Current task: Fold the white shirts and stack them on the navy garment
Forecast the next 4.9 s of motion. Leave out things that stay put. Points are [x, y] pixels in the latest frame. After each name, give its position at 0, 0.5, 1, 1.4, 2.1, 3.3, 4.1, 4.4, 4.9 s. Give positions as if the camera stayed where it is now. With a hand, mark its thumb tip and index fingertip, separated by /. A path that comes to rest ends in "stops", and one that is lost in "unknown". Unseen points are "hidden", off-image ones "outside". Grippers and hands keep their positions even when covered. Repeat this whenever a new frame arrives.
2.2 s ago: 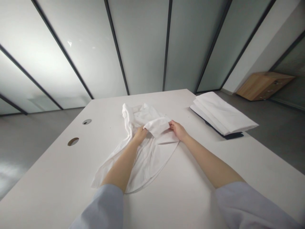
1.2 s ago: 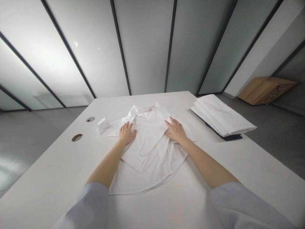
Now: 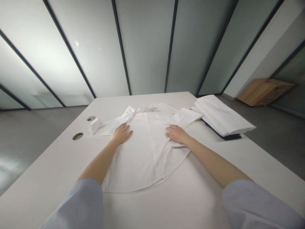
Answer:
white long-sleeved shirt: [148, 137] [149, 132] [148, 126] [148, 125] [149, 131] [148, 150] [149, 156] [149, 148] [149, 153]
left hand: [131, 131]/[129, 126] [142, 132]/[138, 127] [141, 127]/[135, 122] [141, 127]/[135, 122] [142, 132]/[135, 126] [134, 127]/[131, 120] [142, 123]/[137, 114] [142, 113]/[138, 106] [135, 126]/[130, 121]
right hand: [167, 133]/[167, 129] [166, 125]/[167, 121] [180, 129]/[181, 129] [182, 120]/[180, 123] [167, 132]/[168, 125] [164, 129]/[166, 125] [160, 121]/[159, 117] [160, 107]/[159, 104] [162, 132]/[165, 125]

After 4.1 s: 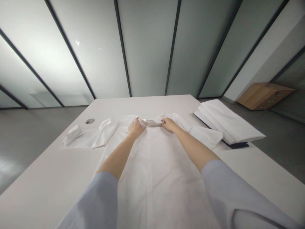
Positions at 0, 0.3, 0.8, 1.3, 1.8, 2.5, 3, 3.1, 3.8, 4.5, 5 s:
white long-sleeved shirt: [150, 162] [151, 154] [150, 159] [149, 158] [148, 158] [150, 155] [150, 152] stops
left hand: [144, 128]/[138, 118] [144, 117]/[139, 109] [136, 130]/[131, 125] [125, 127]/[120, 122] unknown
right hand: [162, 125]/[161, 121] [162, 111]/[161, 107] [165, 137]/[167, 130] [165, 135]/[166, 128] [183, 127]/[182, 123] [165, 140]/[165, 134] [169, 136]/[168, 132] [170, 136]/[168, 132] stops

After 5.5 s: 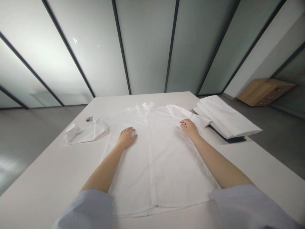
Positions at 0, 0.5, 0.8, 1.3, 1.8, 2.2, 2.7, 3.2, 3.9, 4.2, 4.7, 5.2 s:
left hand: [135, 135]/[135, 130] [136, 135]/[136, 129] [137, 135]/[136, 129] [134, 130]/[135, 134] [132, 138]/[132, 135] [121, 150]/[125, 138] [123, 136]/[124, 132] [132, 137]/[130, 130] [132, 138]/[130, 130] [133, 135]/[131, 127] [132, 132]/[131, 129] [141, 143]/[135, 133]
right hand: [182, 125]/[179, 124] [190, 127]/[188, 129] [189, 101]/[185, 103] [176, 131]/[174, 131] [179, 131]/[177, 132] [179, 131]/[177, 132] [179, 132]/[177, 133] [176, 122]/[176, 123] [170, 116]/[171, 113] [163, 131]/[164, 125] [165, 133]/[166, 126] [164, 134]/[167, 127]

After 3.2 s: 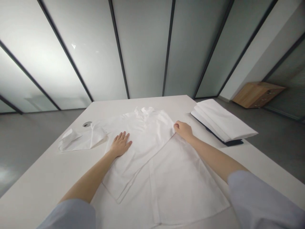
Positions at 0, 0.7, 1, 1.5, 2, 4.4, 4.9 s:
white long-sleeved shirt: [150, 155] [148, 155] [150, 151] [150, 150] [151, 147] [150, 150] [150, 149]
left hand: [130, 142]/[129, 134] [131, 143]/[129, 135] [132, 139]/[130, 132] [131, 137]/[129, 134] [140, 148]/[134, 137] [152, 144]/[152, 143] [153, 142]/[152, 143]
right hand: [175, 126]/[174, 127] [168, 120]/[169, 117] [162, 135]/[162, 129] [164, 137]/[165, 130] [163, 138]/[165, 130] [157, 139]/[155, 130] [152, 128]/[149, 130]

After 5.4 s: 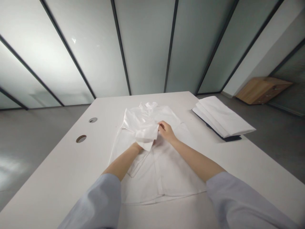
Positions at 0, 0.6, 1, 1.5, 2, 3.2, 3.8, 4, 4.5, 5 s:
white long-sleeved shirt: [152, 144] [153, 144] [154, 144] [154, 143] [154, 143] [156, 162] [155, 159] stops
left hand: [155, 140]/[156, 135] [149, 136]/[151, 131] [145, 133]/[146, 124] [120, 128]/[124, 123] [134, 125]/[132, 120] [138, 134]/[135, 130] [142, 127]/[138, 122] [144, 130]/[138, 126] [139, 122]/[140, 121] [139, 114]/[141, 117]
right hand: [159, 126]/[156, 127] [197, 127]/[185, 127] [181, 134]/[178, 135] [185, 145]/[183, 142] [176, 130]/[174, 125] [169, 132]/[172, 129] [162, 125]/[163, 120] [163, 126]/[165, 125] [162, 119]/[161, 119] [163, 113]/[161, 115]

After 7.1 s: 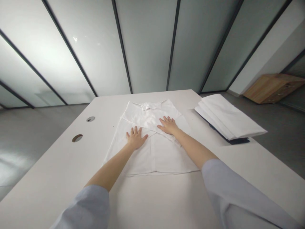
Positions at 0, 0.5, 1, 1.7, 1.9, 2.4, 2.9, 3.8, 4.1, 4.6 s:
white long-sleeved shirt: [152, 131] [149, 123] [150, 124] [150, 124] [150, 124] [151, 120] [151, 119] [151, 118] [151, 119] [153, 128]
left hand: [147, 135]/[141, 128] [145, 126]/[140, 121] [140, 136]/[138, 134] [142, 139]/[140, 140] [142, 140]/[141, 140] [148, 146]/[145, 134] [150, 147]/[150, 142] [130, 141]/[138, 135] [117, 143]/[125, 136] [106, 146]/[108, 147]
right hand: [157, 126]/[159, 120] [162, 133]/[163, 126] [167, 135]/[167, 128] [168, 136]/[167, 137] [167, 137]/[165, 137] [165, 138]/[162, 132] [160, 146]/[157, 140] [178, 138]/[170, 131] [188, 138]/[180, 131] [209, 143]/[203, 143]

